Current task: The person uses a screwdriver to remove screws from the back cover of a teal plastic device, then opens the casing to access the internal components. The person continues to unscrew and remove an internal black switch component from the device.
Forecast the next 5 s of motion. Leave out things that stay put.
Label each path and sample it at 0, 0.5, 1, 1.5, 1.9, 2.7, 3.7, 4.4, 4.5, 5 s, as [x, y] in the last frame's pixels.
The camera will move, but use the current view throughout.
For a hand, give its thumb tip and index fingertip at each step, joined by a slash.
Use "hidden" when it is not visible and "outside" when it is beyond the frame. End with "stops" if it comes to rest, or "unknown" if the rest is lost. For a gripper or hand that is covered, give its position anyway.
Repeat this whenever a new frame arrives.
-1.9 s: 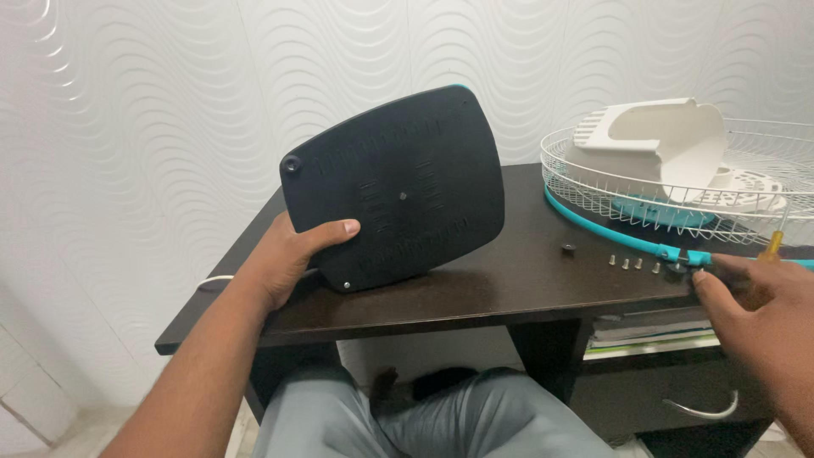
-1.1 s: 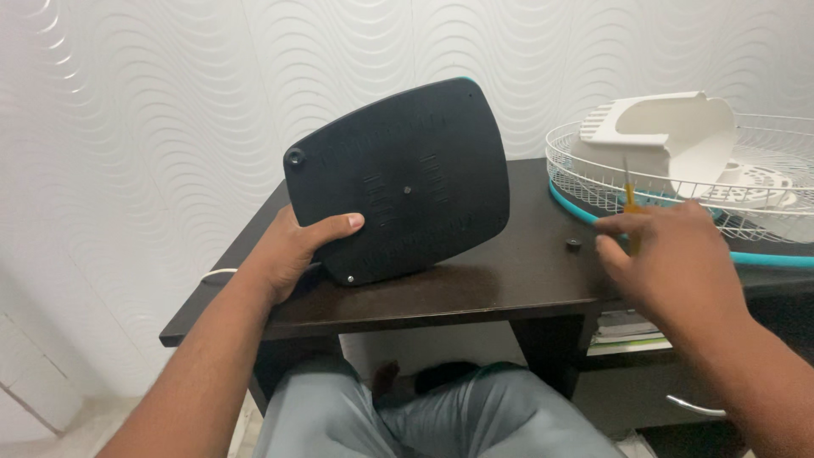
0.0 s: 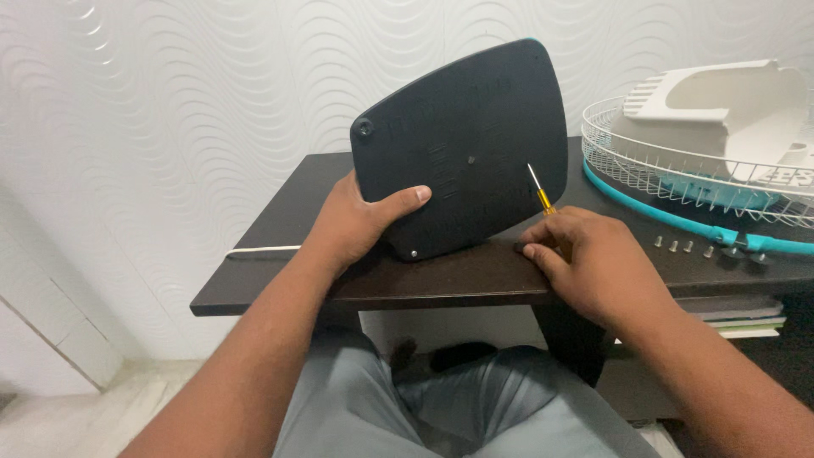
yellow-handled screwdriver: [546, 204] [566, 228] [458, 282] [451, 282] [447, 268] [447, 273] stops
small silver screw: [413, 253] [413, 253] [413, 253] [413, 253] [399, 257] stops
left hand: [422, 194]/[395, 180] [425, 199]/[403, 195] [427, 198]/[407, 203] [429, 198]/[407, 212] [429, 196]/[412, 208] stops
right hand: [526, 251]/[531, 249] [552, 256]/[577, 209] [472, 287]/[456, 300] [459, 287]/[450, 297] [457, 269]/[448, 279] [460, 276]/[450, 286] [453, 280]/[449, 290] [451, 280]/[447, 293] [449, 278]/[443, 292] [455, 284]/[451, 292]

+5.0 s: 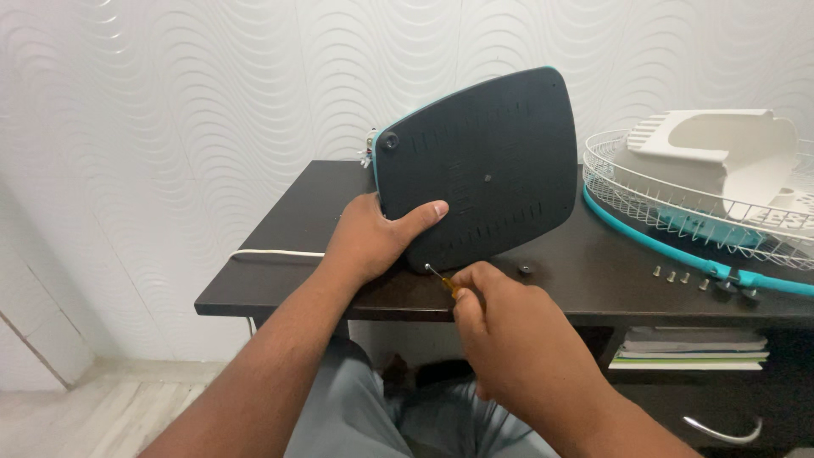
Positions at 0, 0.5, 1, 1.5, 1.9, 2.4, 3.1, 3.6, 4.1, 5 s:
yellow-handled screwdriver: [450, 285] [452, 286] [451, 284] [445, 281] [440, 278] [457, 284] [454, 283] [475, 297] [460, 294] [469, 290]
right hand: [466, 296]/[458, 304] [463, 299]/[458, 307] [466, 300]/[459, 303] [448, 299]/[443, 278] [441, 286]/[461, 294] [450, 290]/[452, 278] [439, 287]/[454, 288] [448, 293]/[470, 325] [447, 301]/[451, 287] [455, 291]/[473, 306]

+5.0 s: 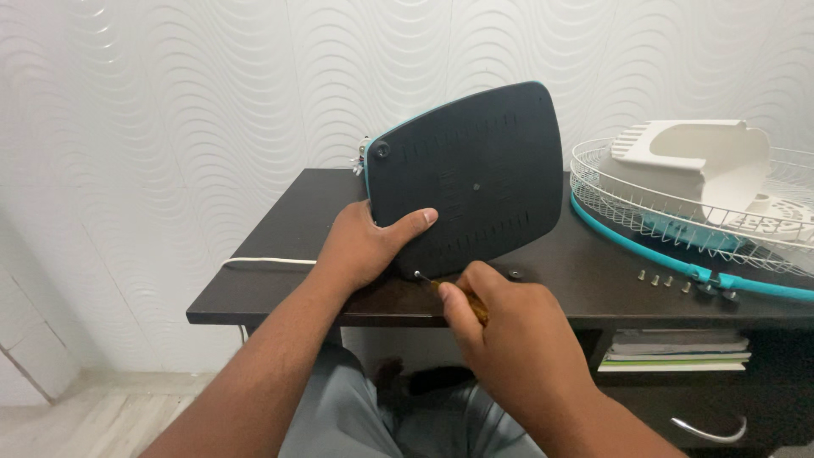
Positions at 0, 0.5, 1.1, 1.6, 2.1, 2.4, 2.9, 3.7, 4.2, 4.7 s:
yellow-handled screwdriver: [458, 295] [461, 302] [457, 304] [457, 303] [468, 260] [464, 241] stops
right hand: [444, 296]/[461, 311] [444, 299]/[465, 317] [445, 310]/[449, 312] [446, 309]/[455, 314] [457, 290]/[445, 269] [413, 287]/[435, 288] [415, 283]/[430, 286] [417, 282]/[430, 284] [413, 275]/[430, 278] [420, 287]/[433, 282]

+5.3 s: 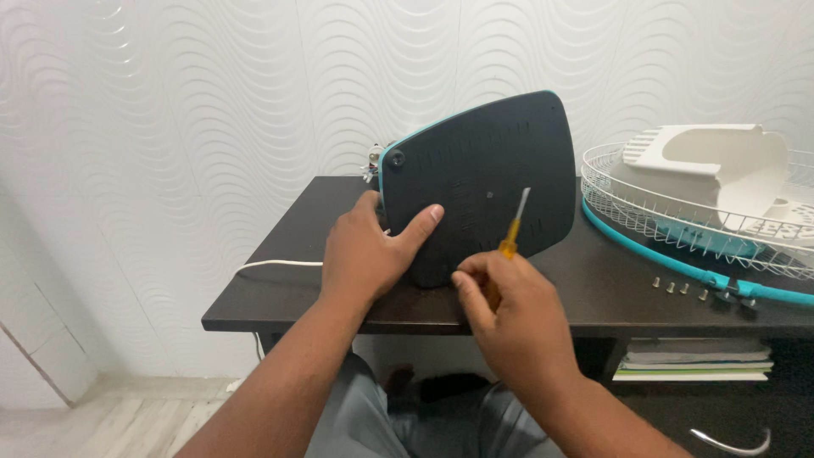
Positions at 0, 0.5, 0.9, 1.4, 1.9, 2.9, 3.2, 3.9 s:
yellow-handled screwdriver: [509, 244] [582, 241] [592, 244] [585, 248] [584, 246] [587, 248] [583, 250] [581, 250]
small black rubber foot: [527, 284] [527, 284] [529, 278] [531, 271] [531, 272] [546, 275] [552, 279] hidden
small silver screw: [455, 279] [537, 274] [539, 266] [537, 275] hidden hidden hidden hidden
left hand: [441, 212]/[393, 216] [390, 189]/[336, 149] [532, 286]/[536, 267] [522, 255]/[521, 250] [520, 265]/[523, 255] [525, 271]/[530, 260] [534, 275]/[536, 258] [540, 285]/[542, 268]
right hand: [460, 284]/[469, 279] [541, 272]/[543, 266] [546, 273]/[551, 274] [541, 283]/[544, 285] [541, 280]/[538, 278] [544, 283]/[542, 281] [551, 284]/[541, 281] [546, 292]/[548, 294]

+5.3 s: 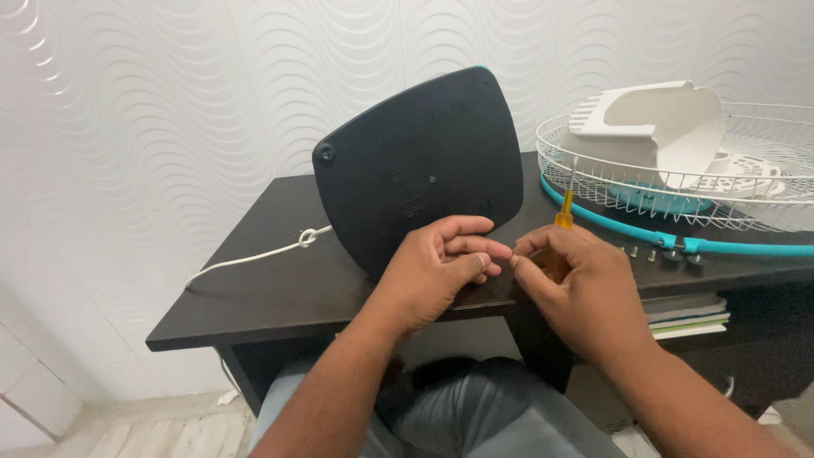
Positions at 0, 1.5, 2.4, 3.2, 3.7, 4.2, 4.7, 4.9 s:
teal plastic device with black back cover: [426, 173] [426, 173] [426, 173] [432, 176] [455, 175] [446, 145] stops
yellow-handled screwdriver: [563, 218] outside [528, 226] [526, 239] [539, 223] [440, 185] [409, 187] [406, 183]
left hand: [483, 258]/[488, 226] [484, 256]/[492, 236] [464, 268]/[475, 257] [369, 172]/[342, 125] [405, 177]/[378, 122] [397, 178]/[349, 131] [395, 182]/[344, 137] [391, 183]/[341, 139]
right hand: [520, 262]/[524, 252] [728, 264]/[736, 264] [512, 215]/[500, 191] [497, 231]/[479, 233] [545, 205]/[511, 217] [429, 182]/[419, 170] [384, 187]/[384, 176] [383, 181]/[382, 178]

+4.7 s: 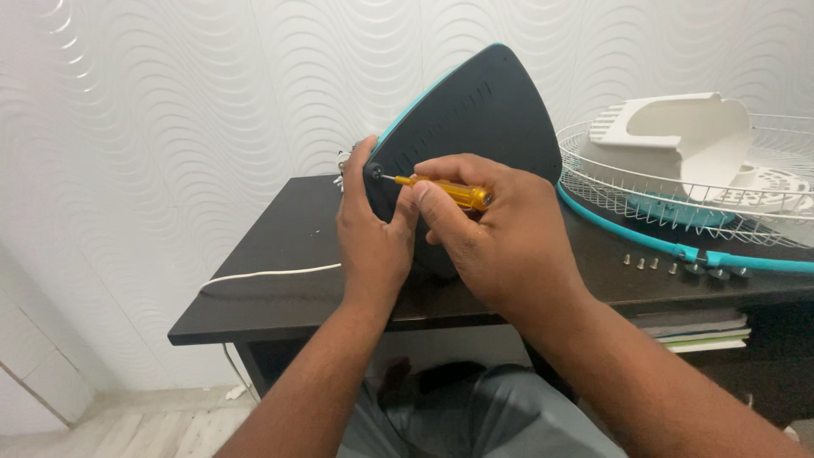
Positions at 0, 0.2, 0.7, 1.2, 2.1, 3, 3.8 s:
teal plastic device with black back cover: [469, 148] [468, 147] [468, 147] [472, 148] [465, 137] [456, 133] [458, 125]
yellow-handled screwdriver: [440, 190] [438, 186] [441, 182] [446, 183] [422, 172] stops
right hand: [417, 190]/[415, 178] [416, 183]/[412, 180] [419, 164]/[411, 179] [433, 156]/[413, 188] [428, 156]/[412, 211] [397, 176]/[420, 226] [399, 180]/[414, 177]

